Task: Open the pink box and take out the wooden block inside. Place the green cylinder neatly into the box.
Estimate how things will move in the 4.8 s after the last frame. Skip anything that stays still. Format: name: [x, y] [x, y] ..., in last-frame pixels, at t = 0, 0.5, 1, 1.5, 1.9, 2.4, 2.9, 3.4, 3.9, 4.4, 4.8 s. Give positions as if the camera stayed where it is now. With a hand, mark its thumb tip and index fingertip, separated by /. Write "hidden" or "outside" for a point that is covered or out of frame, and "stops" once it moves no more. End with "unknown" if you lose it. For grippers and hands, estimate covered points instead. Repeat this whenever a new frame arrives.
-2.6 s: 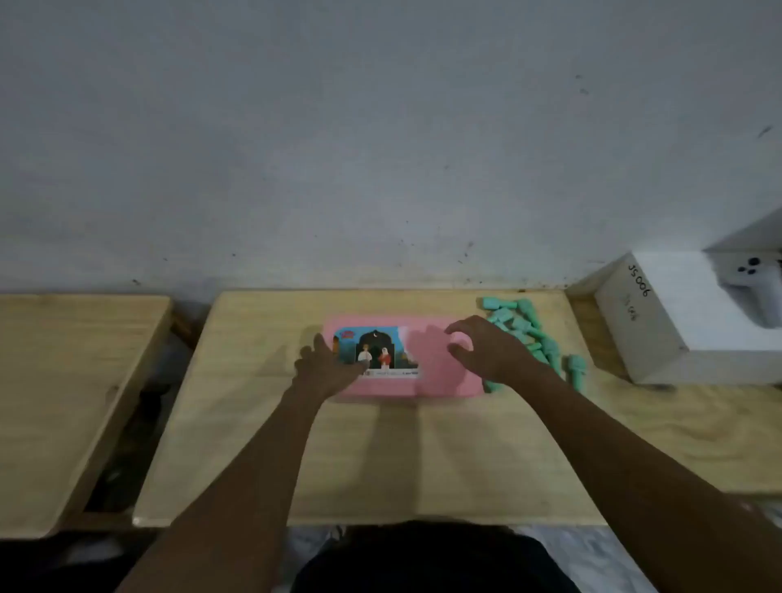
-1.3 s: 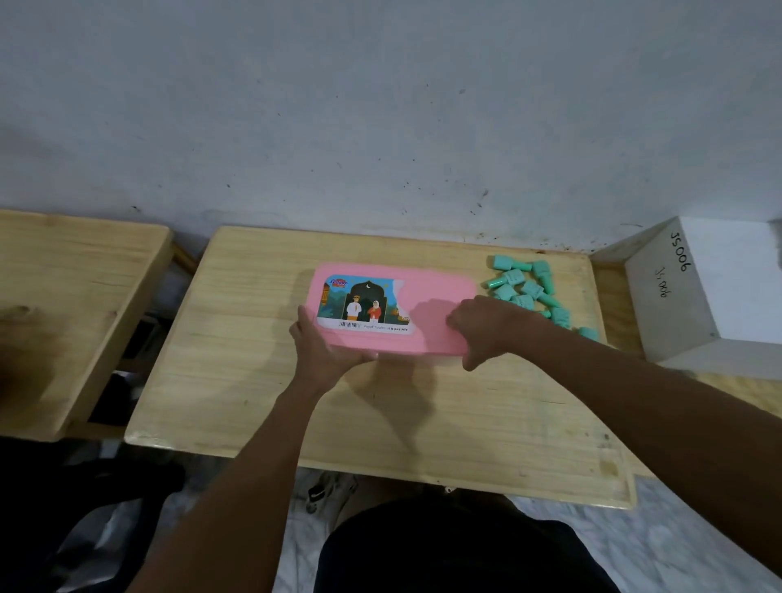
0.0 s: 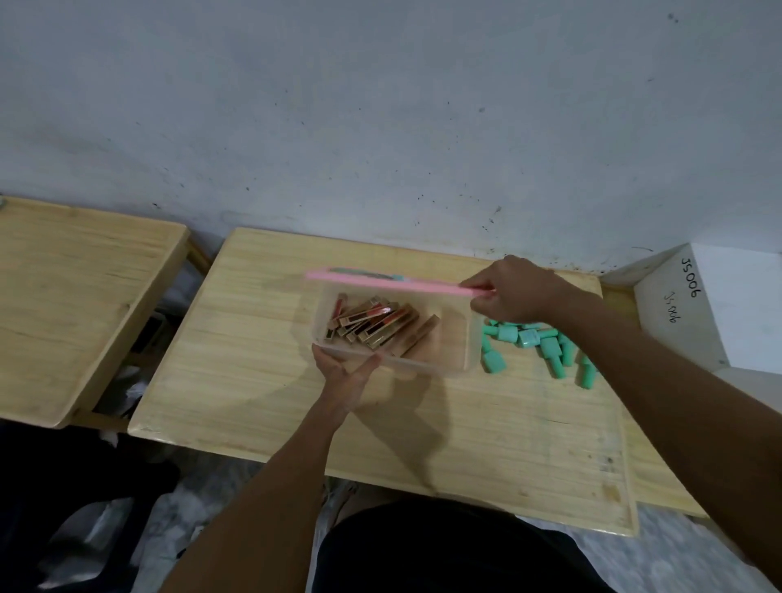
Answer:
pink box lid with picture label: [393, 284] [367, 220] [284, 262] [253, 325] [277, 331] stops
bunch of gold and red stick blocks: [379, 325] [379, 325] [379, 325] [379, 325] [379, 325] [379, 325] [383, 329] [372, 328] [363, 324] stops
left hand: [384, 356]/[317, 344] [301, 306]/[300, 314] [266, 274]/[267, 264] [230, 305]/[227, 286] [300, 349]/[286, 316] [308, 346]/[289, 316] [319, 304]/[321, 323] [322, 302]/[329, 311] [341, 277]/[341, 275] [533, 366]/[534, 362] [523, 362]/[477, 346]
right hand: [474, 295]/[458, 289] [432, 231]/[418, 210] [305, 340]/[289, 291] [332, 356]/[323, 337] [352, 351]/[340, 338] [364, 357]/[360, 354] [418, 330]/[440, 319] [390, 335]/[405, 318] [455, 321]/[448, 312] [573, 389]/[567, 381] [563, 367]/[566, 361]

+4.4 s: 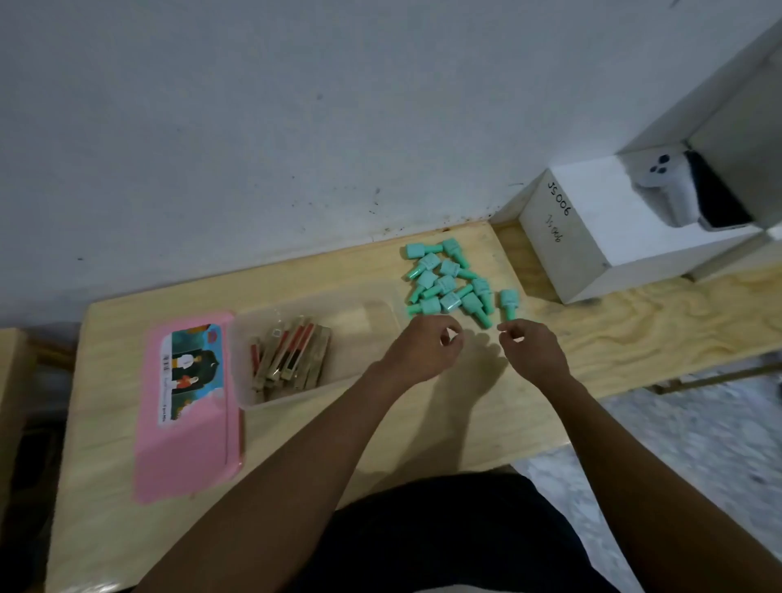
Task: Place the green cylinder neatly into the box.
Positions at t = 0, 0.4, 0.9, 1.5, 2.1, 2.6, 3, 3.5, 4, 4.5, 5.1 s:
small green cylinder bottle: [422, 335] [422, 335] [426, 325] [438, 307] [340, 305] [346, 308] [355, 307] [358, 303] stops
small green cylinder bottle: [475, 309] [475, 309] [477, 311] [472, 295] [394, 290] [381, 303] [382, 305] [382, 306] [381, 305] [382, 301] [382, 297]
left hand: [464, 334]/[463, 328] [453, 328]/[407, 329] [438, 324]/[418, 323] [419, 290]/[413, 299] [338, 290]/[332, 303] [347, 301]/[344, 305] [359, 305]/[357, 305] [363, 304]/[363, 299] [365, 304]/[365, 299] [364, 303]/[368, 300] [363, 297]/[359, 296]
right hand: [502, 335]/[495, 329] [488, 318]/[489, 311] [490, 324]/[496, 319] [490, 284]/[486, 287] [404, 273]/[404, 276] [380, 288]/[390, 291] [382, 289]/[393, 291] [384, 289]/[392, 289] [383, 287]/[393, 290] [381, 289]/[388, 285] [414, 303]/[418, 293]

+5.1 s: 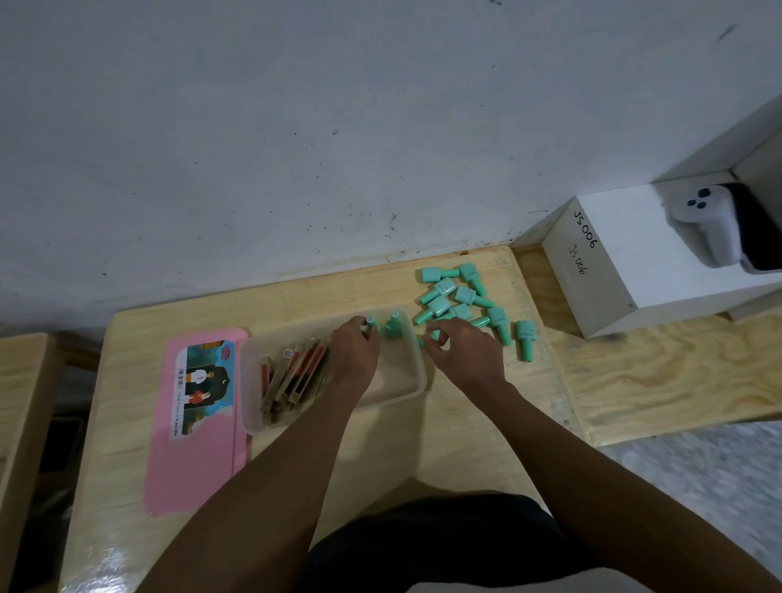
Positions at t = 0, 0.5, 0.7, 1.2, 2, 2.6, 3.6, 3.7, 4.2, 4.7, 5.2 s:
small green cylinder bottle: [500, 324] [500, 324] [500, 324] [500, 324] [512, 322] [394, 318] [373, 338] stops
small green cylinder bottle: [527, 339] [527, 339] [527, 339] [527, 339] [546, 308] [445, 308] [394, 336] stops
left hand: [373, 324]/[370, 321] [373, 323]/[365, 320] [387, 322]/[378, 324] [488, 337]/[472, 316] [512, 320]/[510, 315] [398, 308]/[389, 321] [384, 343]/[378, 346] [384, 347]/[379, 347] [381, 343]/[376, 344] [379, 342]/[372, 339] [383, 338]/[369, 333]
right hand: [424, 334]/[430, 323] [419, 344]/[422, 331] [467, 345]/[468, 337] [520, 349]/[533, 350] [556, 303]/[557, 300] [462, 295]/[460, 284] [406, 340]/[405, 331] [405, 337]/[405, 325] [401, 329]/[401, 318] [398, 328]/[398, 318] [407, 324]/[409, 313]

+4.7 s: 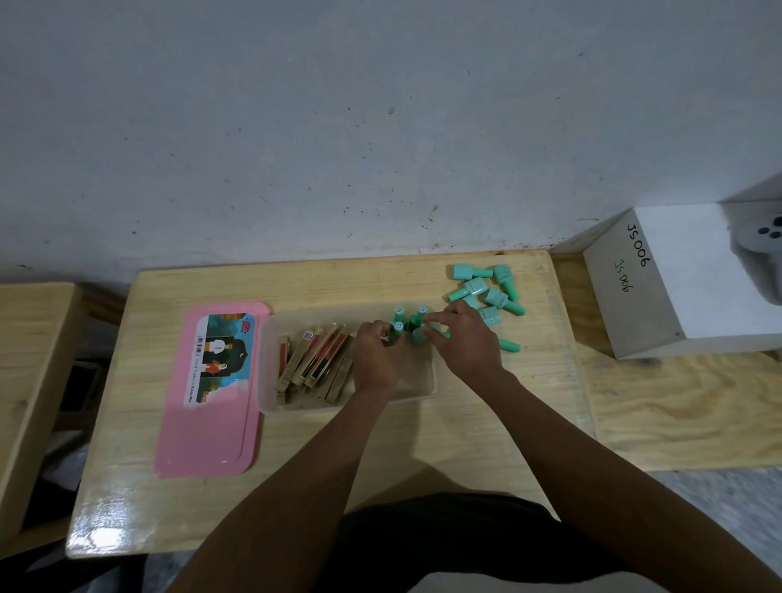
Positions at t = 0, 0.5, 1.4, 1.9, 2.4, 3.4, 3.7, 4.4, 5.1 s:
small green cylinder bottle: [460, 335] [460, 335] [467, 334] [478, 324] [420, 321] [395, 352] [396, 345] stops
small green cylinder bottle: [505, 345] [505, 345] [503, 342] [536, 323] [474, 325] [423, 350] [421, 345] stops
left hand: [402, 336]/[396, 332] [408, 333]/[393, 326] [447, 337]/[446, 326] [474, 322]/[463, 324] [412, 317]/[401, 319] [397, 346]/[389, 345] [403, 344]/[397, 339] [410, 340]/[401, 337] [395, 329]/[385, 317]
right hand: [424, 324]/[425, 314] [435, 323]/[438, 311] [518, 346]/[517, 337] [551, 318]/[545, 314] [492, 315]/[494, 307] [435, 354]/[431, 342] [434, 350]/[431, 334] [433, 343]/[434, 332] [430, 343]/[430, 325]

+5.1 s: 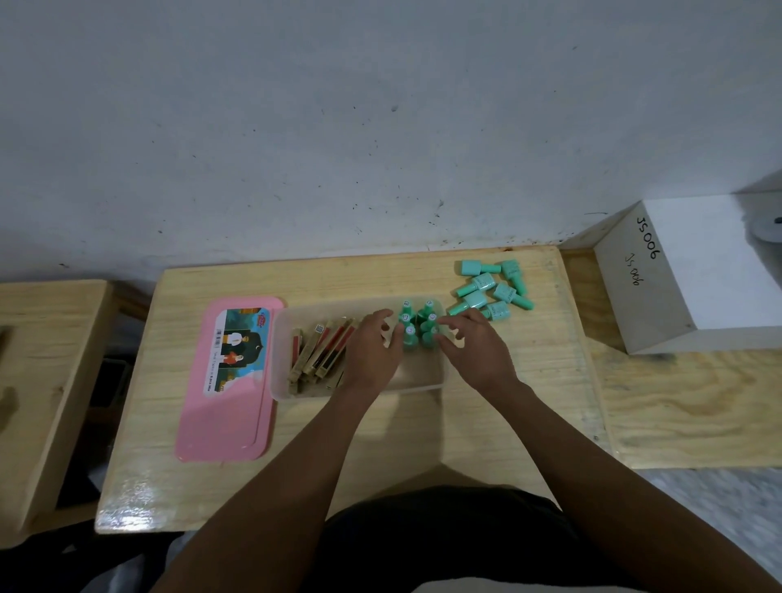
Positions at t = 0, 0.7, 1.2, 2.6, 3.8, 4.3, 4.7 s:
small green cylinder bottle: [470, 302] [470, 302] [469, 302] [433, 302] [405, 351] [408, 348] [413, 346]
small green cylinder bottle: [495, 312] [495, 312] [486, 314] [484, 320] [429, 350] stops
left hand: [402, 322]/[392, 311] [401, 321]/[401, 313] [469, 299]/[464, 291] [438, 295]/[424, 299] [408, 352]/[400, 356] [415, 347]/[407, 352] [418, 347]/[413, 345]
right hand: [437, 335]/[437, 318] [471, 328]/[468, 316] [496, 315]/[490, 293] [484, 312]/[491, 320] [426, 345]/[442, 338] [432, 345]/[439, 333] [435, 344]/[439, 334]

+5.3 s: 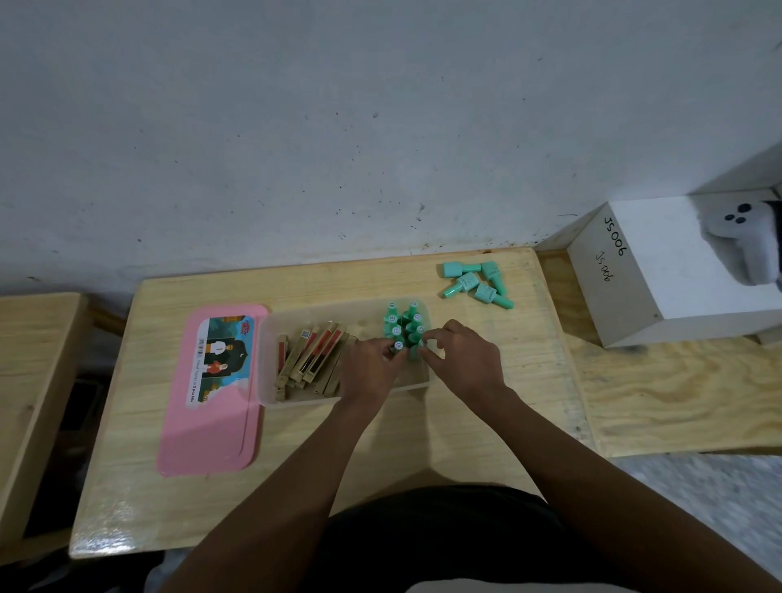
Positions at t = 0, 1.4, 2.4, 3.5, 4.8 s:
small green cylinder bottle: [463, 284] [466, 283] [406, 312] [397, 361] [406, 361]
small green cylinder bottle: [491, 296] [493, 293] [453, 330] [418, 360] [424, 357]
left hand: [406, 345]/[399, 343] [457, 288]/[448, 286] [403, 307]/[402, 296] [405, 365]/[402, 349] [410, 339]/[395, 336]
right hand: [422, 344]/[424, 333] [501, 300]/[504, 303] [463, 323]/[462, 309] [422, 356]/[422, 343] [492, 325]/[490, 321]

